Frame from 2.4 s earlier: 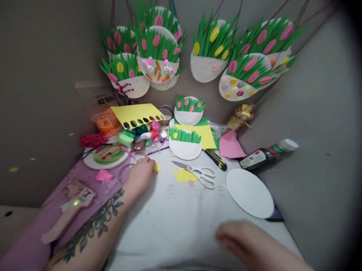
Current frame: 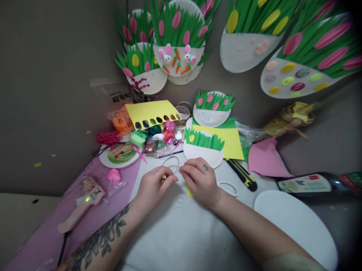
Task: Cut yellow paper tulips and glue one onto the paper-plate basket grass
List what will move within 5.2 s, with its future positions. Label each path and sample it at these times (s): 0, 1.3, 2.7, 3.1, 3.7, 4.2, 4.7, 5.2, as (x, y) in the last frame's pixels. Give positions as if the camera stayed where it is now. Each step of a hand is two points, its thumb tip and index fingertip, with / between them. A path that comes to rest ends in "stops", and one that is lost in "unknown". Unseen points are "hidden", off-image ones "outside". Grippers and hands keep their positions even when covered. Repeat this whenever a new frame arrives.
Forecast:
small yellow paper tulip cutout: (165, 178) (167, 174) (174, 167) (175, 171) (176, 172) (175, 172) stops
left hand: (174, 177)/(172, 178) (150, 192)/(150, 186) (169, 169)/(170, 177) (172, 174)/(171, 181) (174, 175)/(175, 180) (172, 173)/(171, 180) (170, 174)/(172, 178) (167, 172)/(169, 174)
right hand: (184, 172)/(179, 170) (173, 178)/(168, 166) (181, 172)/(182, 173) (181, 172)/(182, 174) (181, 173)/(183, 173) (180, 171)/(179, 173) (180, 173)/(181, 173) (180, 175)/(182, 175)

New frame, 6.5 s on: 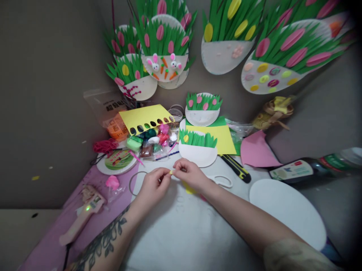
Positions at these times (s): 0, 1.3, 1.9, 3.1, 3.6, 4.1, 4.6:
small yellow paper tulip cutout: (171, 172) (171, 170) (171, 174) (165, 164) (174, 173) stops
left hand: (169, 175)/(173, 177) (166, 173)/(168, 177) (169, 177)/(172, 177) (162, 168)/(162, 171) (172, 176)/(170, 178) stops
right hand: (173, 172)/(178, 174) (177, 168)/(178, 168) (175, 173)/(171, 175) (193, 164)/(193, 169) (178, 171)/(176, 173) (177, 172)/(178, 173) (177, 171)/(174, 170)

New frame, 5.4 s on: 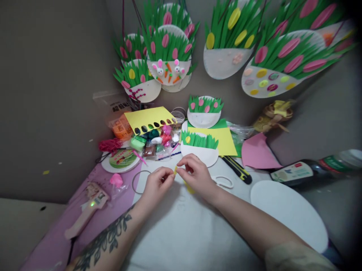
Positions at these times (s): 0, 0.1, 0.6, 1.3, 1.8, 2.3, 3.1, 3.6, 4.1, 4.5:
small yellow paper tulip cutout: (175, 171) (175, 171) (175, 169) (168, 174) stops
left hand: (172, 175)/(174, 178) (172, 175)/(174, 179) (173, 174)/(173, 178) (162, 176)/(166, 177) (162, 176)/(167, 176) (163, 175)/(166, 176) (165, 176)/(165, 176) (165, 177)/(165, 174) (165, 177)/(165, 170) (165, 177)/(167, 171)
right hand: (179, 169)/(178, 166) (179, 168)/(178, 168) (178, 169)/(179, 171) (174, 173)/(172, 174) stops

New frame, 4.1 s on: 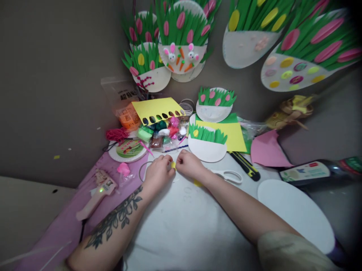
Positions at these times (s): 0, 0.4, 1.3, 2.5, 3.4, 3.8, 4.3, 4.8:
small yellow paper tulip cutout: (173, 165) (173, 165) (173, 166) (173, 165) (194, 177) (188, 186) (188, 184) (188, 183)
left hand: (172, 169)/(172, 162) (172, 169)/(173, 162) (172, 168)/(174, 163) (168, 166)/(171, 162) (192, 182)/(190, 178) (187, 186)/(186, 186) (184, 181)/(183, 182) (184, 184)/(184, 185)
right hand: (178, 163)/(179, 166) (178, 164)/(178, 166) (182, 169)/(178, 171) (180, 175)/(174, 171) (195, 180)/(197, 183) (190, 187)/(191, 191) (191, 186)/(192, 188) (193, 181)/(192, 184)

